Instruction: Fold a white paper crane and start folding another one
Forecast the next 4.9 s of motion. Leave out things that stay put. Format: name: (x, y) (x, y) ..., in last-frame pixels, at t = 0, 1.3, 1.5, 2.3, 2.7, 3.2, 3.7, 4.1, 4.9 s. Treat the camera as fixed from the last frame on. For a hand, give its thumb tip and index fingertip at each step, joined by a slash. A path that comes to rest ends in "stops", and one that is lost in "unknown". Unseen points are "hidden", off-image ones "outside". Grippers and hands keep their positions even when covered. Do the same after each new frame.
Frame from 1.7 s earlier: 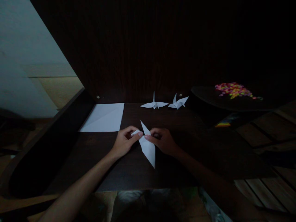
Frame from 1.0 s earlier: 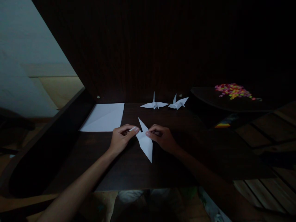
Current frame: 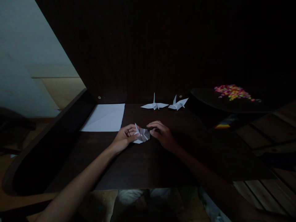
white paper crane: (142, 134) (145, 144) stops
left hand: (142, 138)/(140, 130) (147, 144)/(143, 147) (147, 144)/(142, 147) (145, 141)/(140, 146) stops
right hand: (150, 131)/(146, 130) (146, 143)/(149, 144) (146, 144)/(149, 145) (148, 142)/(150, 143) (148, 142)/(150, 143) stops

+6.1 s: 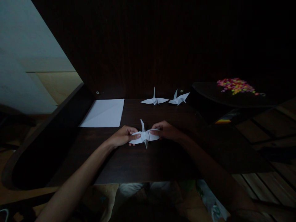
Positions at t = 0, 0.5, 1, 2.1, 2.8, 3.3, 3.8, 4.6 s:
white paper crane: (145, 136) (146, 140) (146, 139) (146, 139) (147, 140) (147, 140) stops
left hand: (143, 136)/(139, 140) (145, 139)/(140, 143) (144, 138)/(139, 142) (144, 139)/(138, 143) (145, 139)/(140, 143) (145, 140)/(139, 144) (145, 140)/(139, 144) (146, 144)/(141, 146)
right hand: (149, 133)/(151, 135) (149, 139)/(152, 139) (150, 139)/(152, 138) (151, 140)/(153, 139) (150, 142)/(155, 141) (150, 142)/(155, 142) stops

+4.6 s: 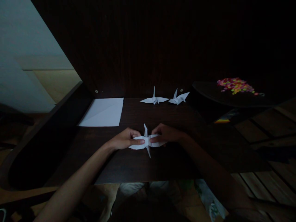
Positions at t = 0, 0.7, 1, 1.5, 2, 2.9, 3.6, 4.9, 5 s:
white paper crane: (147, 142) (147, 143) (147, 143) (146, 143) (147, 145) (148, 152) (143, 127) stops
left hand: (145, 143)/(140, 145) (144, 146)/(139, 146) (144, 146)/(138, 146) (144, 146)/(138, 145) (144, 147)/(138, 148) (146, 146)/(144, 142) (137, 124)/(134, 124) (139, 128)/(136, 127) (139, 127)/(136, 126)
right hand: (150, 142)/(154, 144) (150, 145)/(155, 145) (151, 145)/(156, 145) (151, 143)/(155, 144) (151, 147)/(155, 146) (153, 141)/(155, 146) (156, 126)/(154, 120) (152, 124)/(155, 123) (151, 124)/(154, 123)

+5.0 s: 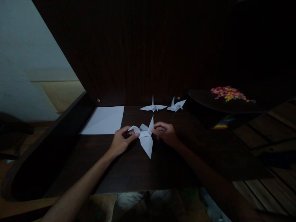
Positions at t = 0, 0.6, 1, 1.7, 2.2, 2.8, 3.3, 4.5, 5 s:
white paper crane: (145, 134) (145, 135) (146, 134) (146, 133) (145, 134) (145, 135) (145, 136) (145, 135) (133, 120)
left hand: (139, 135)/(136, 133) (141, 136)/(139, 134) (141, 136)/(139, 134) (140, 135)/(140, 133) (137, 130)/(136, 133) (134, 132)/(135, 126) (136, 136)/(137, 128) (138, 133)/(137, 131) (128, 121)/(127, 121)

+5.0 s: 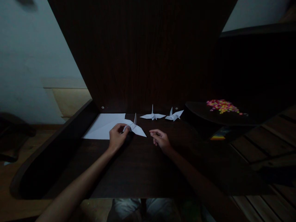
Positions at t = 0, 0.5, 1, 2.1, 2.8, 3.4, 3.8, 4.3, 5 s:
white paper crane: (134, 127) (133, 118) (135, 119) (182, 132) (182, 127) stops
left hand: (129, 128)/(128, 128) (131, 118)/(131, 118) (132, 119)/(131, 119) (183, 130)/(181, 130) (190, 126)/(178, 128) (127, 124)/(120, 120) (123, 125)/(119, 123) (122, 124)/(119, 123) (118, 122)/(116, 123)
right hand: (151, 133)/(150, 132) (150, 135)/(150, 134) (153, 132)/(152, 132) (140, 151)/(136, 150) (140, 150)/(136, 149) (141, 149)/(137, 149) stops

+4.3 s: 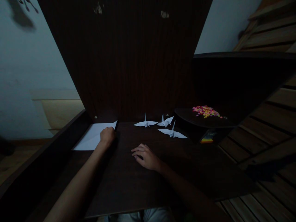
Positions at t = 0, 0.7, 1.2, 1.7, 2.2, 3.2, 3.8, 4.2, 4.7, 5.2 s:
white square paper sheet: (97, 136) (97, 136) (98, 134) (120, 140) (134, 155) (135, 156) (137, 153) (138, 154) (140, 154) (138, 157)
left hand: (116, 133)/(112, 132) (111, 131)/(110, 133) (110, 125)/(109, 128) (106, 127)/(105, 129) (122, 144)/(120, 141) (130, 145)/(126, 137) (128, 143)/(132, 147) (129, 145)/(133, 149) (131, 148)/(135, 150) (130, 147)/(131, 152)
right hand: (135, 157)/(131, 157) (136, 157)/(131, 158) (136, 157)/(132, 158) (145, 138)/(141, 135) (144, 143)/(143, 141) (139, 148)/(139, 138) (143, 145)/(146, 135) (144, 143)/(147, 133) (146, 140)/(145, 137) (143, 144)/(141, 138)

